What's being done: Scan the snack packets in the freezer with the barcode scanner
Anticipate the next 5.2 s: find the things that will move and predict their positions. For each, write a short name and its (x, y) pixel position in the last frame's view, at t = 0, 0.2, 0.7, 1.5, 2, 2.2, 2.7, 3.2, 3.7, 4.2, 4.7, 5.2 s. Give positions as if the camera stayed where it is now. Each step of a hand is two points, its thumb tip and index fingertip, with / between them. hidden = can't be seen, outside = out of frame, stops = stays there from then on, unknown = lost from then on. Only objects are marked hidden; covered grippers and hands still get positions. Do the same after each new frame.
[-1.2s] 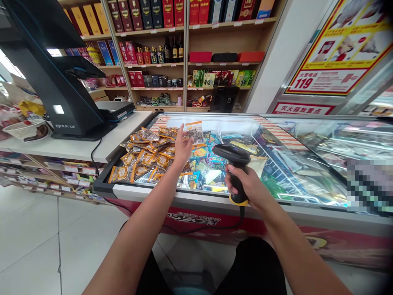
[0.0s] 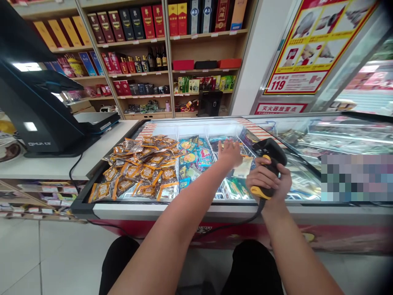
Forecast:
black and yellow barcode scanner: (269, 163) (266, 163) (259, 163) (237, 174) (239, 174) (236, 168) (220, 160) (221, 158) (271, 147) (285, 150) (283, 151) (271, 149)
orange-edged snack packet: hidden hidden (174, 149) (197, 154) (199, 153) (192, 149) (193, 145) (193, 144) (204, 147) (224, 149) (226, 146) (226, 146)
left hand: (238, 154)/(234, 142) (217, 152)/(213, 143) (183, 151)/(180, 148) (194, 142)/(192, 151) (195, 144)/(192, 154) (186, 140)/(188, 148) (195, 150)/(192, 144) (194, 149)/(192, 143) (210, 155)/(198, 137) (226, 158)/(224, 149) (195, 172)/(196, 166) (190, 180)/(192, 172)
right hand: (277, 165)/(270, 163) (276, 167)/(268, 164) (259, 162)/(255, 164) (235, 171)/(230, 177) (236, 171)/(232, 179) (232, 165)/(229, 172) (215, 156)/(214, 163) (212, 154)/(214, 162) (282, 149)/(274, 147) (297, 156)/(289, 151) (266, 161)/(260, 149) (274, 157)/(266, 153)

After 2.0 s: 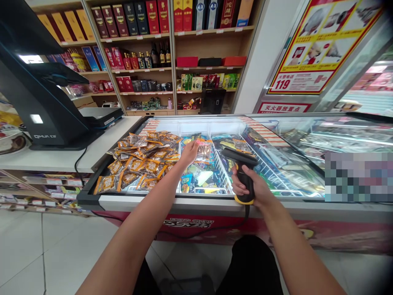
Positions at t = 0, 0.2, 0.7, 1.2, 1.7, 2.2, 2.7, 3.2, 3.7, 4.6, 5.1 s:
black and yellow barcode scanner: (243, 170) (240, 163) (225, 155) (226, 153) (277, 143) (290, 147) (288, 149) (275, 146) (241, 142) (227, 151) (241, 140)
orange-edged snack packet: (203, 149) (197, 145) (197, 141) (197, 140) (208, 144) (227, 146) (230, 143) (230, 143) hidden hidden hidden
orange-edged snack packet: hidden hidden hidden hidden hidden hidden hidden (187, 164) (194, 133) stops
left hand: (199, 140)/(196, 150) (190, 136)/(192, 144) (198, 146)/(196, 141) (198, 145)/(196, 139) (214, 152)/(202, 133) (229, 155)/(227, 146) (199, 168)/(200, 162) (193, 175)/(196, 167) (196, 139)/(193, 138) unknown
right hand: (241, 166)/(236, 175) (237, 160)/(233, 168) (221, 151)/(218, 158) (218, 149)/(219, 157) (287, 145)/(279, 144) (302, 153)/(294, 148) (270, 158)/(264, 146) (279, 155)/(270, 151) (240, 136)/(235, 141) (223, 145)/(223, 153) (240, 135)/(234, 142)

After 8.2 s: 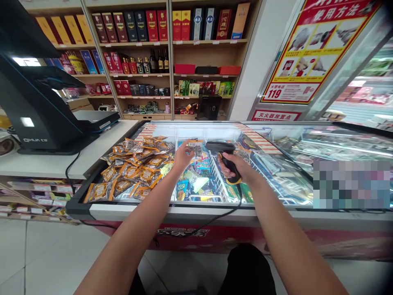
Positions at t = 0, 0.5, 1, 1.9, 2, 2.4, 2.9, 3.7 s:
black and yellow barcode scanner: (226, 157) (237, 149) (247, 146) (241, 145) (241, 145) (241, 145) (224, 155) (223, 157)
orange-edged snack packet: hidden hidden hidden hidden hidden (158, 138) (189, 143) (186, 144)
left hand: (192, 152)/(189, 139) (193, 150)/(182, 137) (207, 159)/(198, 149) (179, 145)/(173, 138) (165, 143)/(156, 136) (168, 141)/(163, 135) (192, 148)/(189, 141) (190, 146)/(189, 143)
right hand: (222, 154)/(221, 160) (235, 146)/(230, 150) (248, 142)/(246, 145) (241, 144)/(237, 143) (241, 143)/(238, 143) (241, 142)/(238, 143) (222, 150)/(220, 157) (219, 153)/(219, 159)

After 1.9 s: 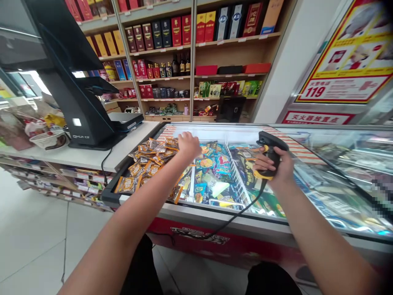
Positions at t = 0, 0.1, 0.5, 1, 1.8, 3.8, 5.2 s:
black and yellow barcode scanner: (272, 152) (272, 151) (272, 151) (251, 161) (249, 163) (272, 154) (248, 166)
orange-edged snack packet: hidden hidden (180, 140) (210, 146) (207, 146) hidden hidden
orange-edged snack packet: hidden hidden hidden hidden hidden (162, 146) (208, 144)
left hand: (200, 147)/(194, 140) (186, 145)/(177, 137) (189, 143)/(184, 136) (213, 151)/(210, 144) (211, 149)/(210, 145) (165, 151)/(163, 143) (208, 148)/(204, 143)
right hand: (272, 150)/(267, 149) (273, 149)/(268, 148) (272, 148)/(269, 148) (248, 155)/(245, 163) (245, 158)/(245, 165) (270, 150)/(266, 152) (243, 162)/(243, 168)

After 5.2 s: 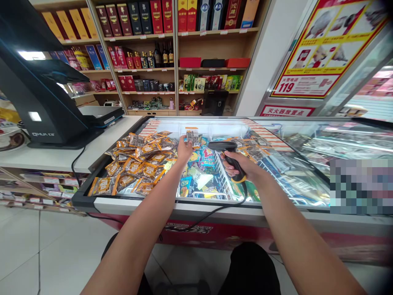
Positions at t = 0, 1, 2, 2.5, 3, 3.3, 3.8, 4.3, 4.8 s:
black and yellow barcode scanner: (228, 157) (248, 144) (245, 144) (236, 150) (227, 156) (228, 156) (243, 147) stops
orange-edged snack packet: (192, 137) (211, 148) hidden hidden hidden hidden hidden hidden hidden
orange-edged snack packet: hidden hidden (147, 143) (199, 132) (191, 137) (191, 137) (201, 152) (222, 145) (222, 145)
left hand: (191, 141)/(188, 136) (222, 157)/(215, 150) (149, 148)/(151, 147) (196, 138)/(200, 138) (191, 139)/(188, 136) (188, 141)/(186, 137) (208, 156)/(200, 152) (213, 156)/(206, 149) (159, 158)/(159, 160)
right hand: (223, 153)/(224, 158) (246, 139)/(243, 143) (243, 142)/(240, 143) (233, 145)/(229, 151) (222, 153)/(223, 160) (223, 152)/(224, 159) (239, 141)/(237, 147) stops

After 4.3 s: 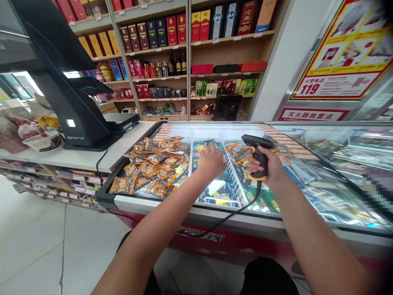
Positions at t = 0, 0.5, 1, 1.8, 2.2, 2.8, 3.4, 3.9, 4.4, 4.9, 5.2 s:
black and yellow barcode scanner: (259, 152) (256, 153) (254, 156) (244, 162) (257, 154) (257, 155) (254, 155) (254, 155) (253, 156) (252, 157) (245, 160)
orange-edged snack packet: hidden (169, 160) (207, 135) (206, 140) (209, 154) (232, 155) (232, 155) (232, 155) (232, 155) (232, 155) hidden
orange-edged snack packet: hidden hidden hidden hidden hidden hidden (200, 168) (214, 173) (221, 173) (213, 151) (209, 148)
left hand: (226, 162)/(218, 155) (171, 162)/(172, 164) (199, 135)/(205, 140) (200, 143)/(205, 143) (216, 158)/(208, 154) (212, 161)/(208, 156) (202, 177)/(205, 165) (214, 172)/(214, 170) (228, 175)/(215, 175) (216, 149)/(211, 148) (209, 151)/(207, 145)
right hand: (254, 147)/(252, 152) (253, 148)/(250, 153) (248, 150)/(246, 156) (239, 156)/(239, 164) (255, 148)/(250, 154) (254, 149)/(249, 153) (250, 150)/(248, 155) (249, 150)/(248, 156) (248, 151)/(249, 157) (248, 151)/(244, 157) (242, 154)/(238, 162)

